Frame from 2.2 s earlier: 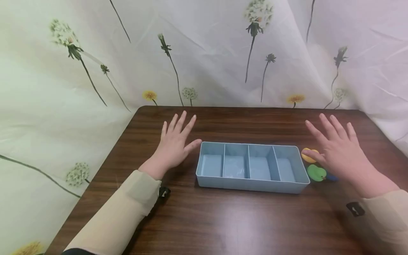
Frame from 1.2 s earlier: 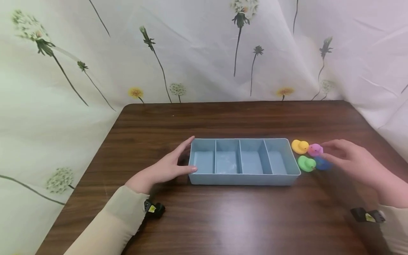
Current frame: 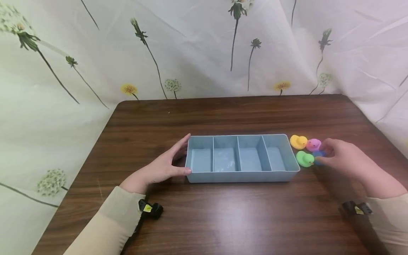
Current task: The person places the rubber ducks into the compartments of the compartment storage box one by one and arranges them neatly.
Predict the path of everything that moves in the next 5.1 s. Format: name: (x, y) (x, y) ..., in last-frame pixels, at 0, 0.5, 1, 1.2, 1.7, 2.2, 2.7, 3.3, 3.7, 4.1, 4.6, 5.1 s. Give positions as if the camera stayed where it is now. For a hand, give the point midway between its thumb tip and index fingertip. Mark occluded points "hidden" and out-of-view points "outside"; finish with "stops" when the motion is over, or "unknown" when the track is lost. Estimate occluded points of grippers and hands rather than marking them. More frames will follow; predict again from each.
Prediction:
blue rubber duck: (319, 157) (319, 157) (326, 153) (330, 146) (307, 138) (269, 137) (232, 138) (204, 137) (200, 139) (195, 143) (189, 148) (190, 152)
right hand: (308, 156) (308, 158) (316, 153) (320, 147) (297, 142) (264, 142) (230, 142) (201, 142) (197, 142) (190, 148) (182, 151) (182, 155)

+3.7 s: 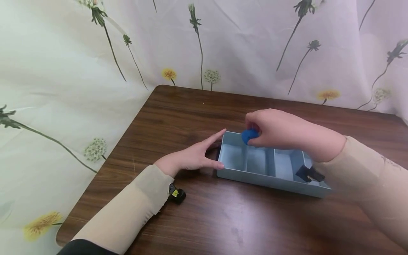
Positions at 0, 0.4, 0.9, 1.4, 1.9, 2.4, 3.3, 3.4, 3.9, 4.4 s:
blue rubber duck: (250, 137) (243, 140) (234, 143) (232, 147) (231, 148) (229, 150) (228, 153) stops
right hand: (241, 139) (232, 143) (223, 145) (220, 149) (220, 148) (219, 151) (220, 154) stops

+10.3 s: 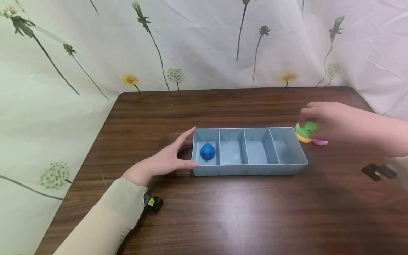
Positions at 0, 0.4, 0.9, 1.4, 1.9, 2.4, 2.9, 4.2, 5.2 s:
green rubber duck: (305, 129) (290, 126) (269, 127) (250, 130) (234, 135) (231, 142) (230, 149) stops
right hand: (301, 132) (284, 130) (263, 131) (240, 135) (222, 142) (220, 148) (219, 153) stops

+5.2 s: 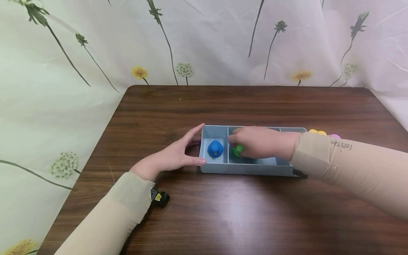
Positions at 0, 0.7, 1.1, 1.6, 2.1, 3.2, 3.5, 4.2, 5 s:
pink rubber duck: (334, 137) (334, 137) (334, 137) (334, 137) (334, 137) (335, 144) (336, 144) (334, 142) (336, 122)
right hand: (227, 153) (227, 152) (237, 132) (286, 108) (324, 109) (322, 138) (322, 139) (323, 139) (323, 121)

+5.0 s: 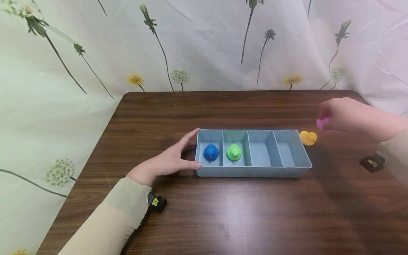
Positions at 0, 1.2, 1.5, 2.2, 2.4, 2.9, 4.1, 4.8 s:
pink rubber duck: (324, 124) (284, 122) (276, 122) (263, 130) (260, 135) (258, 143) (257, 149) (256, 150)
right hand: (313, 123) (273, 123) (266, 124) (254, 133) (252, 137) (250, 144) (249, 152) (246, 154)

